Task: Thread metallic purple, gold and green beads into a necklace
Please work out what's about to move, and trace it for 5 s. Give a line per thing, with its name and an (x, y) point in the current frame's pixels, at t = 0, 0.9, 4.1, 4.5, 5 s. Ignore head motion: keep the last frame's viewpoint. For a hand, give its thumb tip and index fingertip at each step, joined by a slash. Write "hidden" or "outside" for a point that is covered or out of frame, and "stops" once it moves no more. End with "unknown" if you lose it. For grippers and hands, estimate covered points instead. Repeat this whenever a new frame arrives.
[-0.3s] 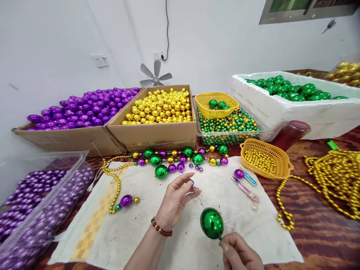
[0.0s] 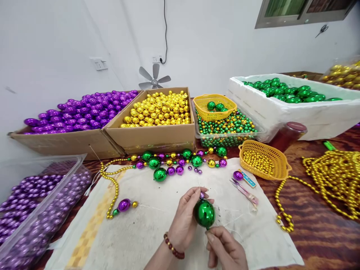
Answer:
large green oval bead: (204, 213) (203, 239) (139, 211) stops
long beading needle with thread: (206, 227) (231, 221) hidden hidden hidden
small purple bead: (202, 196) hidden (154, 207) stops
left hand: (200, 190)/(205, 191) (221, 230)/(223, 234) (167, 115)/(165, 116) (172, 118)/(171, 118) (177, 150)/(183, 147)
right hand: (209, 233)/(208, 245) (250, 205)/(247, 204) unknown

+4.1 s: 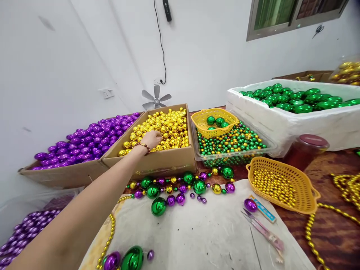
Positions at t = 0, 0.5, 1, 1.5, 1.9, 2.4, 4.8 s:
long beading needle with thread: hidden hidden hidden hidden (209, 242) (214, 254) outside
gold oval bead: hidden hidden (178, 192) (182, 234) (203, 265) (189, 247) (183, 246)
left hand: (164, 138)/(163, 139) (171, 140)/(170, 139) (171, 185)/(179, 179) (177, 234)/(182, 218) outside/(212, 252) (192, 254)/(192, 231) (179, 251)/(178, 231)

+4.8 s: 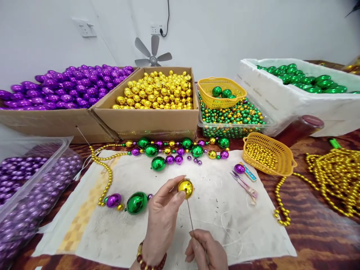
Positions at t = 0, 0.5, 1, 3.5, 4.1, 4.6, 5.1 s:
long beading needle with thread: (190, 215) (189, 212) (187, 209) hidden hidden (196, 199) (218, 205)
gold oval bead: (186, 188) (185, 190) (182, 185) hidden hidden (199, 211) hidden
small green bead: hidden hidden hidden (187, 171) (183, 175) (194, 184) hidden
left hand: (182, 191)/(181, 178) (186, 195)/(182, 181) (181, 186)/(181, 176) (185, 171)/(189, 169) (182, 172)/(188, 172) (192, 181)/(196, 183) (216, 206)/(220, 215)

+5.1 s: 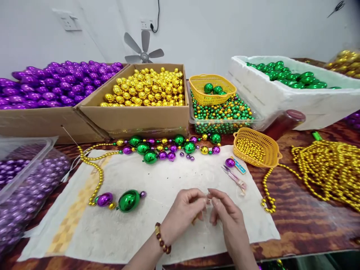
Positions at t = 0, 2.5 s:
left hand: (207, 199)/(210, 207) (208, 180)/(207, 182)

